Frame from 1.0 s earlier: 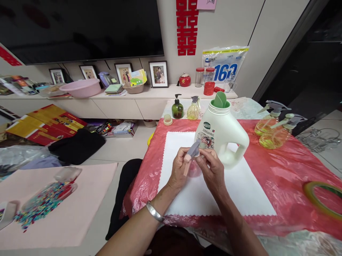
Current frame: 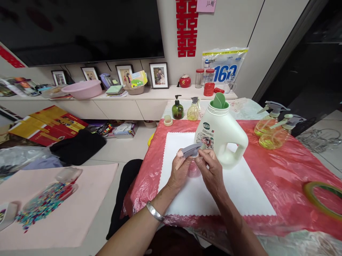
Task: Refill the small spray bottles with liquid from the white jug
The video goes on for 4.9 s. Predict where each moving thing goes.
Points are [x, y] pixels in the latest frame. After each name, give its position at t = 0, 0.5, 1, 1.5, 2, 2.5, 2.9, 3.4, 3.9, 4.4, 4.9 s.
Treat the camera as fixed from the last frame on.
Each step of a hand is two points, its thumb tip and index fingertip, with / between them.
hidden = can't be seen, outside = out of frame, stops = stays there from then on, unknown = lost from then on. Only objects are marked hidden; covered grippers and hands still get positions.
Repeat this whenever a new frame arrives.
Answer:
right hand: [197, 157]/[195, 150] [193, 158]/[197, 159] [195, 157]/[198, 164] [194, 158]/[195, 154] [195, 157]/[196, 159] [195, 158]/[195, 152] [195, 158]/[193, 150] [193, 158]/[196, 154] [195, 158]/[194, 153] [195, 157]/[193, 148] [192, 159]/[194, 153]

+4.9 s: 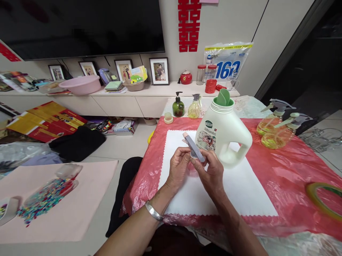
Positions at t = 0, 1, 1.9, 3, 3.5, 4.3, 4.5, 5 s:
left hand: [190, 153]/[191, 153] [193, 156]/[190, 150] [191, 157]/[190, 151] [192, 156]/[191, 153] [189, 153]/[192, 153] [188, 153]/[191, 152] [189, 153]/[194, 151] [183, 162]/[187, 154]
right hand: [193, 158]/[195, 152] [195, 157]/[194, 150] [194, 158]/[192, 148] [195, 158]/[193, 148] [194, 159]/[195, 153] [192, 159]/[194, 151] [192, 162]/[196, 150] [184, 166]/[198, 151]

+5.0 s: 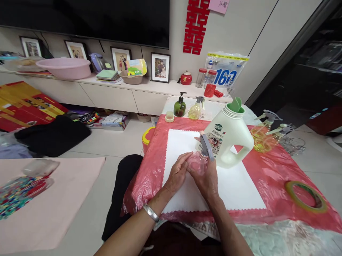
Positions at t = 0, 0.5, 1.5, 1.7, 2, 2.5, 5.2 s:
pink spray bottle with grey trigger: [199, 161] [207, 165] [254, 181] [286, 169] [282, 164] [278, 157] [278, 157]
pale yellow spray bottle: [196, 112] [196, 112] [196, 112] [196, 112] [196, 112] [196, 112] [187, 178]
grey and pale green spray head: [200, 100] [200, 100] [200, 100] [200, 100] [200, 100] [200, 100] [194, 158]
left hand: [190, 162]/[193, 154] [190, 167]/[193, 153] [196, 180]/[202, 168] [191, 174]/[199, 165] [183, 161]/[190, 155] [185, 161]/[189, 155] [192, 159]/[197, 157]
right hand: [190, 165]/[203, 151] [203, 172]/[211, 151] [244, 183]/[262, 169] [272, 168]/[297, 161] unknown

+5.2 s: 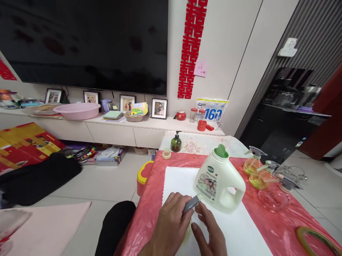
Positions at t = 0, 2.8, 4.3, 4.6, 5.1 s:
pale yellow spray bottle: [185, 231] hidden [181, 190] stops
grey and pale green spray head: [190, 205] [197, 218] stops
right hand: [195, 223]/[199, 204] [187, 221]/[189, 202] unknown

